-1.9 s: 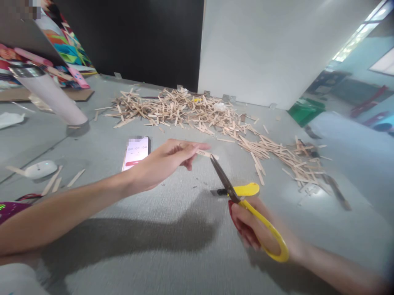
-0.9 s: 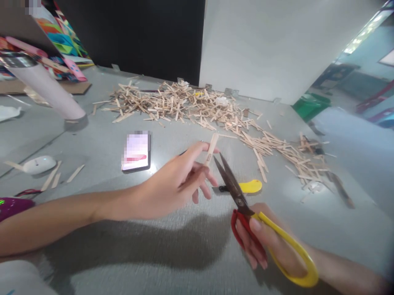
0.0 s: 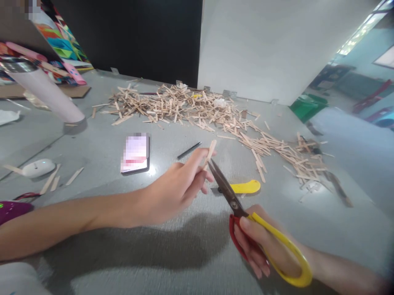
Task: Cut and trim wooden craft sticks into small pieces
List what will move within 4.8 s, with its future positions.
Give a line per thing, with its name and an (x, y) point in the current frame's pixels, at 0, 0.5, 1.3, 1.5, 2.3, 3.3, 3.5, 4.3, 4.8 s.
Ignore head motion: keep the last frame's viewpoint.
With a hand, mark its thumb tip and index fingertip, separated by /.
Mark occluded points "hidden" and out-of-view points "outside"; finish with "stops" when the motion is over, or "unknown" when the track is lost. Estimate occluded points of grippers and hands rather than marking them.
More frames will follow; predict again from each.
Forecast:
red and yellow scissors: (238, 210) (236, 211) (236, 208) (237, 202) (240, 203) (249, 212) (246, 213) (239, 217) (237, 217)
wooden craft stick: (210, 153) (209, 154) (210, 155) (210, 155) (213, 151) (205, 179) (203, 179) (198, 180) (197, 181)
left hand: (206, 173)/(215, 161) (208, 176)/(213, 164) (209, 177)/(213, 167) (208, 172)/(210, 166) (211, 161)/(209, 167) (207, 162)/(195, 175) (207, 161)/(193, 175) (205, 162)/(194, 177) (206, 163)/(193, 178)
right hand: (233, 218)/(253, 259) (230, 216)/(250, 254) (224, 216)/(254, 254) (230, 208)/(254, 249) (240, 210)/(256, 243) (247, 227)/(255, 236) (246, 231)/(256, 240) (232, 235)/(261, 246) (228, 236)/(259, 244)

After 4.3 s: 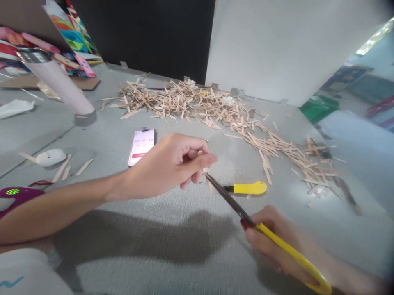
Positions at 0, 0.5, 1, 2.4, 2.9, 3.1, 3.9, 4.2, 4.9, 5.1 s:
red and yellow scissors: (246, 218) (244, 217) (238, 215) (242, 210) (243, 207) (242, 207) (239, 211) (239, 211) (245, 206) (243, 210)
wooden craft stick: (207, 178) (207, 178) (206, 178) (215, 159) (215, 152) (215, 153) (216, 155) (216, 158) (211, 151) (211, 149)
left hand: (216, 160)/(203, 175) (216, 162)/(202, 176) (218, 163)/(200, 177) (210, 174)/(214, 179) (214, 171)/(220, 168) (214, 170)/(221, 167) (217, 175)/(218, 172) (213, 175)/(214, 174) (221, 167)/(215, 162) (221, 170)/(216, 163)
right hand: (240, 236)/(269, 249) (236, 236)/(267, 246) (227, 235)/(257, 246) (229, 218)/(267, 262) (242, 217)/(263, 251) (240, 211)/(261, 249) (229, 215)/(254, 253) (225, 219)/(257, 256) (247, 216)/(261, 250) (247, 219)/(262, 251)

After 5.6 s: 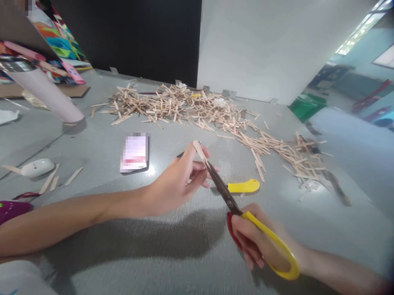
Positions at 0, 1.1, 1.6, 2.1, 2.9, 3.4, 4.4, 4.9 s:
red and yellow scissors: (235, 210) (236, 207) (239, 207) (241, 207) (239, 201) (244, 202) (250, 202) (249, 203)
wooden craft stick: (201, 152) (204, 152) (207, 154) (207, 159) (207, 150) (212, 149) (212, 144) (213, 150)
left hand: (210, 172)/(206, 162) (209, 177)/(211, 161) (205, 173)/(214, 157) (202, 177)/(211, 161) (209, 163)/(209, 159) (209, 164)/(203, 180) (209, 161)/(205, 170) (208, 168)/(208, 182)
right hand: (229, 214)/(251, 252) (241, 223)/(247, 242) (238, 211)/(261, 251) (237, 208)/(270, 256) (245, 192)/(245, 235) (244, 194)/(246, 228) (253, 194)/(248, 231) unknown

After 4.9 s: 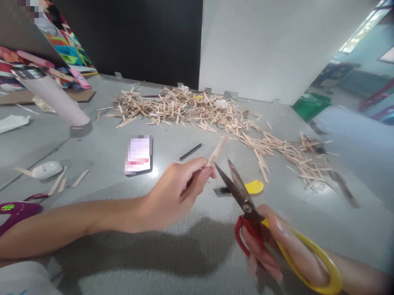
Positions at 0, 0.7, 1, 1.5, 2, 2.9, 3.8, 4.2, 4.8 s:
red and yellow scissors: (254, 204) (253, 206) (251, 170) (253, 165) stops
wooden craft stick: (216, 152) (216, 152) (209, 142) (210, 147) (205, 148) (212, 159) (213, 166) (212, 164) (215, 162)
yellow utility knife: (247, 188) (247, 188) (247, 188) (240, 187) (254, 183) (248, 196) (246, 196) (246, 195) (253, 196)
left hand: (211, 169)/(211, 183) (206, 167)/(203, 181) (206, 154)/(205, 171) (212, 161)/(211, 164) (213, 164)/(208, 160) (217, 179)/(214, 167) (212, 187)/(216, 167) (212, 184)/(217, 164) (218, 175)/(223, 168)

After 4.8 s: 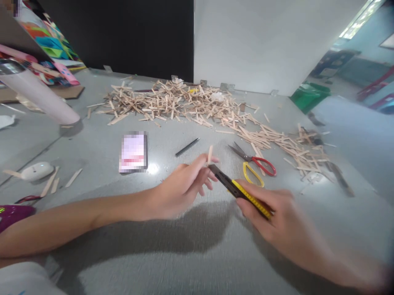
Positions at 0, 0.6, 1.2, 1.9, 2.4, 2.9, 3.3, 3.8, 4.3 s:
red and yellow scissors: (248, 159) (248, 159) (248, 159) (248, 159) (250, 160) (252, 169) (244, 205) (240, 206) (241, 201)
wooden craft stick: (209, 157) (204, 162) (204, 164) (209, 149) (211, 150) (207, 143) (208, 145) (211, 149) (212, 152)
yellow utility knife: (242, 193) (238, 198) (241, 198) (226, 202) (221, 202) stops
left hand: (213, 170)/(218, 163) (210, 160)/(211, 177) (208, 162)/(210, 176) (205, 161)/(208, 156) (205, 163)/(207, 164) (199, 157)/(200, 170) (199, 159)/(201, 175) (202, 163)/(202, 175) (199, 164)/(197, 180)
right hand: (239, 198)/(229, 195) (239, 205)/(227, 186) (236, 203)/(223, 194) (226, 192)/(228, 192) (257, 171)/(256, 169) (295, 180)/(248, 197) (296, 216)/(250, 252) (292, 205)/(253, 262) (258, 206)/(249, 235)

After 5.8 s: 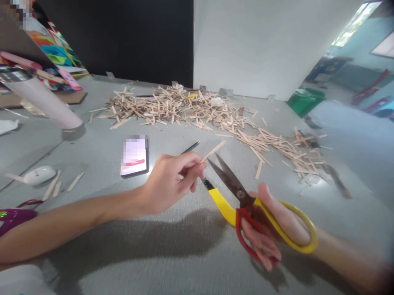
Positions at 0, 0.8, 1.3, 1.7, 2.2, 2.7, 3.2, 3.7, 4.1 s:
left hand: (206, 166)/(203, 180) (200, 164)/(199, 176) (198, 165)/(199, 173) (201, 160)/(202, 167) (205, 162)/(203, 176) (201, 165)/(201, 175) (202, 165)/(199, 177) (200, 167)/(197, 178) (199, 165)/(200, 172)
right hand: (259, 181)/(257, 249) (240, 212)/(252, 222) (236, 209)/(257, 232) (251, 198)/(270, 244) (254, 198)/(255, 238) (242, 202)/(255, 230) (240, 203)/(252, 232) (232, 203)/(252, 230) (237, 203)/(258, 243)

